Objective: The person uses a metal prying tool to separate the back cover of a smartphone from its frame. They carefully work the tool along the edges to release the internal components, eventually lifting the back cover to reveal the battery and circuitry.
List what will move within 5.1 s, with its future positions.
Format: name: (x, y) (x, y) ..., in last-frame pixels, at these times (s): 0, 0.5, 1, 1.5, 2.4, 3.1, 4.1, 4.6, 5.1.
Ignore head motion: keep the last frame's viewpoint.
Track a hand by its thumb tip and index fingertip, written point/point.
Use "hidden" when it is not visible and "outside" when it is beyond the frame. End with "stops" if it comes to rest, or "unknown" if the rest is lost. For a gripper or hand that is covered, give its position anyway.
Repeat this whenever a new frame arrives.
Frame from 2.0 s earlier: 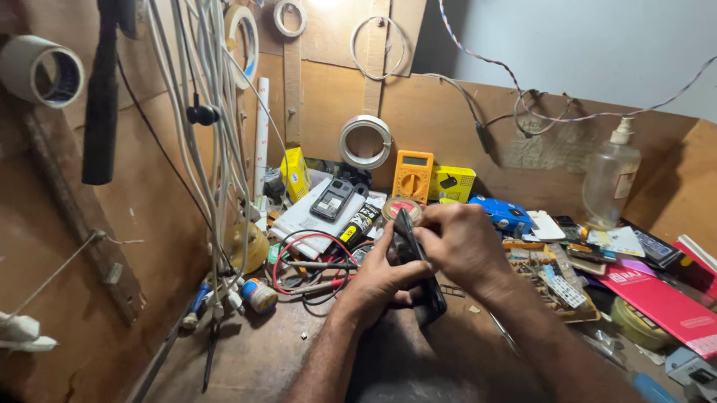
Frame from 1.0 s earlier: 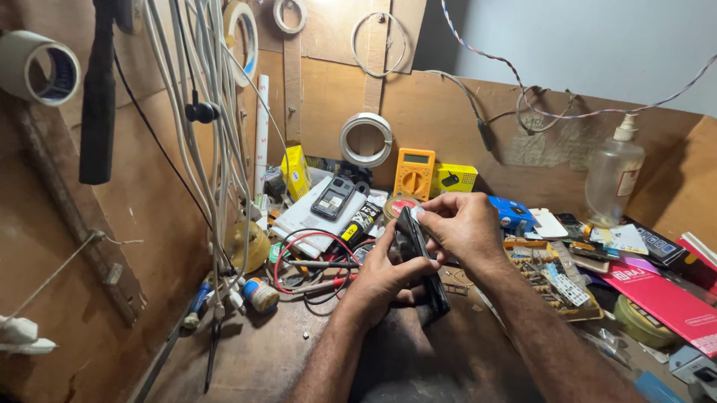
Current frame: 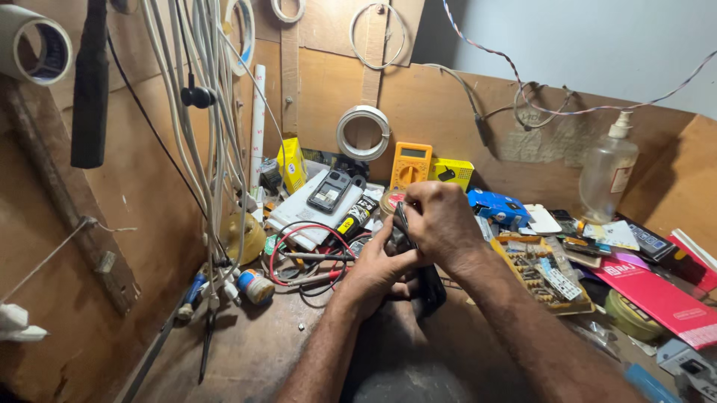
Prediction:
smartphone body with battery: (425, 280) (426, 266) (433, 288) (429, 267) (443, 267) (433, 288) (428, 302) (439, 304) (438, 302)
black phone back cover: (402, 241) (407, 241) (409, 243) (409, 242) (419, 246) (400, 255) (425, 247) (400, 248) (400, 248)
flat metal prying tool: (428, 223) (431, 222) hidden hidden hidden (480, 288) (476, 293) (494, 286) (480, 291)
left hand: (431, 253)/(418, 222) (432, 262)/(416, 211) (442, 262)/(424, 216) (440, 258)/(418, 221) (445, 257)/(425, 230) (413, 264)/(402, 250) (408, 277)/(417, 237) (418, 298)/(422, 285) (413, 306)/(419, 302)
right hand: (406, 204)/(407, 205) (417, 206)/(418, 209) (405, 205)/(411, 206) (453, 224)/(456, 248) (452, 275)/(445, 284) (457, 288)/(453, 290) (445, 290)/(453, 297) (469, 278)/(476, 284) (461, 279)/(469, 293)

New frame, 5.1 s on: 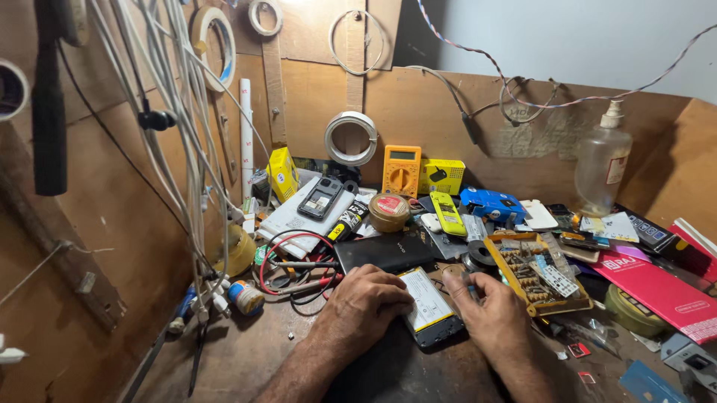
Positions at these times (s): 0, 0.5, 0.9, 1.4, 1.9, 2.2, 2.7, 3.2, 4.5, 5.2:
smartphone body with battery: (426, 305) (423, 307) (420, 306) (421, 299) (431, 304) (474, 301) (442, 275) (419, 274) (402, 295) (400, 296)
black phone back cover: (384, 252) (384, 252) (384, 252) (394, 249) (405, 241) (384, 251) stops
flat metal prying tool: (473, 291) (469, 304) (454, 311) (459, 306) (486, 283) (502, 269) (529, 246) (481, 268) (441, 273) (438, 275)
left hand: (401, 310)/(408, 306) (402, 307)/(410, 293) (380, 277)/(392, 261) (374, 273)/(374, 255) (376, 264)/(381, 242) (389, 257)/(410, 221) (415, 292)/(416, 275) (405, 297)/(397, 280) (398, 313)/(401, 264) (394, 316)/(399, 267)
right hand: (452, 280)/(463, 293) (429, 299)/(453, 294) (404, 343)/(436, 280) (413, 324)/(451, 285) (435, 312)/(453, 309) (483, 301)/(495, 297) (491, 223)/(492, 243) (452, 255)/(454, 256) (444, 278)/(446, 263) (440, 283)/(441, 268)

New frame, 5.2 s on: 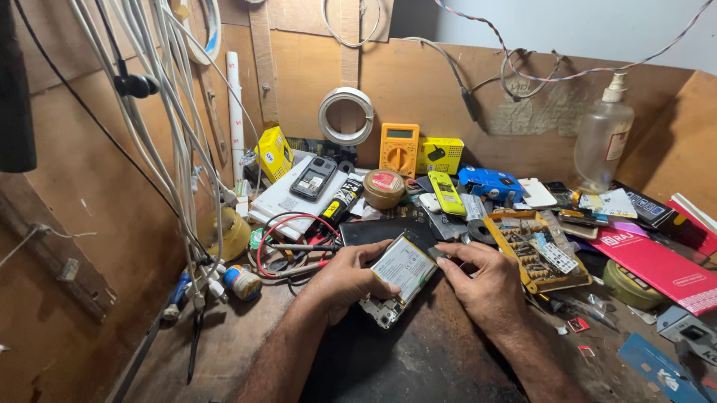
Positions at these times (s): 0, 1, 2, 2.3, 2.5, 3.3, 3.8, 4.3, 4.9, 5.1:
flat metal prying tool: (438, 254) hidden (412, 239) (406, 237) (412, 240) (437, 254) (454, 262) (457, 306) (456, 298) (456, 295)
left hand: (394, 297)/(397, 247) (392, 298)/(399, 252) (397, 297)/(401, 248) (394, 298)/(396, 247) (394, 297)/(402, 248) (393, 295)/(400, 248) (393, 296)/(401, 243) (393, 293)/(403, 245) (402, 305)/(410, 262) (412, 307)/(400, 253)
right hand: (440, 262)/(441, 247) (433, 264)/(434, 263) (418, 248)/(417, 236) (415, 269)/(408, 240) (416, 269)/(411, 251) (414, 272)/(413, 258) (446, 232)/(448, 221) (449, 265)/(447, 256) (435, 250)/(434, 239) (424, 260)/(428, 246)

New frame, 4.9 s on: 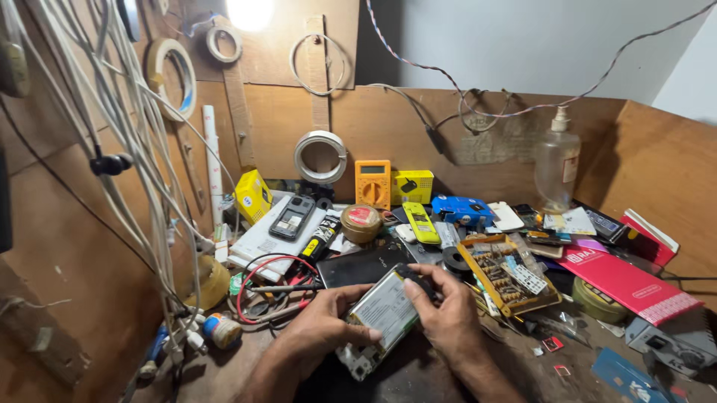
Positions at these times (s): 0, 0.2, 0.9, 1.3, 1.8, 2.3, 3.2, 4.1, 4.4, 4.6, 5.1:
smartphone body with battery: (384, 317) (376, 324) (381, 334) (367, 331) (385, 327) (388, 332) (384, 317) stops
gold precision screwdriver: (478, 298) (478, 298) (463, 250) (455, 223) (427, 250) (435, 255) (419, 253) (395, 248) (401, 250) stops
left hand: (378, 341)/(386, 295) (388, 343)/(376, 288) (392, 369)/(374, 292) (373, 321)/(369, 301) (369, 288)/(364, 301) (382, 309)/(365, 302) (361, 349)/(365, 304) (353, 350)/(361, 303) (350, 356)/(363, 304) (350, 354)/(363, 304) (357, 344)/(363, 303)
right hand: (409, 282)/(409, 271) (399, 293)/(403, 278) (469, 297)/(466, 291) (455, 236)/(463, 236) (428, 238)/(447, 222) (433, 250)/(451, 235) (418, 251)/(439, 219) (391, 262)/(398, 220) (398, 258)/(408, 216) (403, 247)/(407, 216) (403, 249)/(408, 218)

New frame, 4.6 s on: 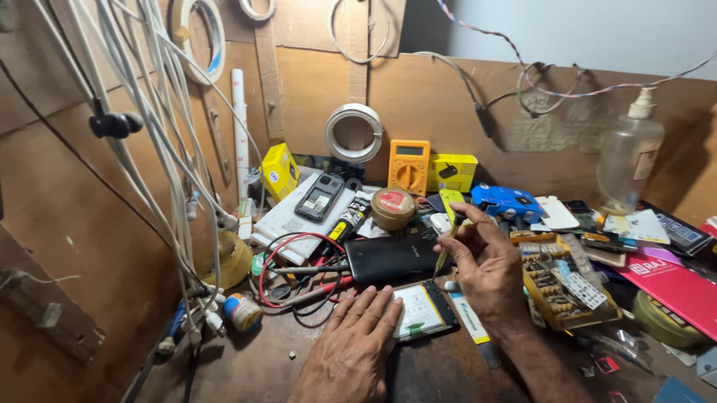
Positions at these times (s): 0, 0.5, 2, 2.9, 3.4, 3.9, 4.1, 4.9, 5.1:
smartphone body with battery: (414, 313) (415, 311) (414, 311) (351, 321) (362, 319) (418, 309) (411, 316) (402, 302) (403, 302)
gold precision screwdriver: (446, 249) (447, 246) (448, 250) (478, 248) (493, 242) (466, 252) (465, 255) (456, 262) (457, 262)
left hand: (376, 351)/(393, 299) (384, 341)/(394, 298) (385, 344)/(393, 302) (451, 299)/(437, 278) (449, 279)/(447, 278) (433, 340)/(416, 289) (421, 345)/(405, 294) (419, 337)/(392, 284) (422, 337)/(391, 288)
right hand: (445, 241)/(452, 206) (444, 243)/(453, 208) (447, 242)/(457, 205) (487, 235)/(507, 203) (503, 227)/(522, 200) (465, 247)/(476, 215) (465, 247)/(477, 215) (453, 256)/(467, 218) (452, 255)/(466, 217)

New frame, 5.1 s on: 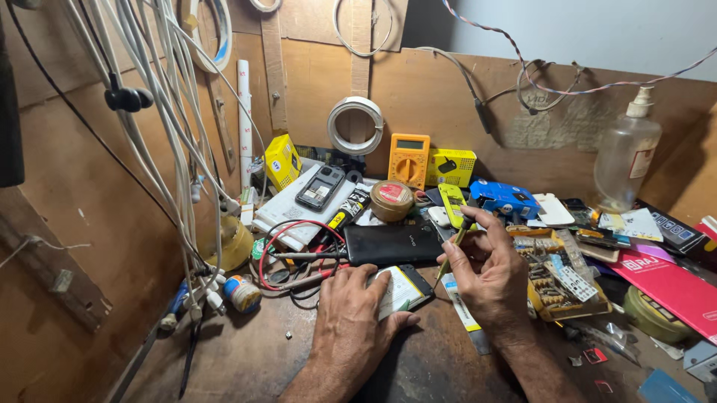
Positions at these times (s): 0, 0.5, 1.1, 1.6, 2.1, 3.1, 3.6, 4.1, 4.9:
gold precision screwdriver: (451, 252) (442, 253) (446, 256) (444, 260) (444, 257) (455, 252) (456, 267) (443, 247) (432, 284)
right hand: (447, 245)/(462, 209) (431, 260)/(441, 216) (440, 259)/(449, 217) (443, 249)/(448, 214) (441, 245)/(448, 215) (460, 243)/(467, 208) (442, 270)/(452, 253) (444, 256)/(444, 250) (433, 275)/(432, 287)

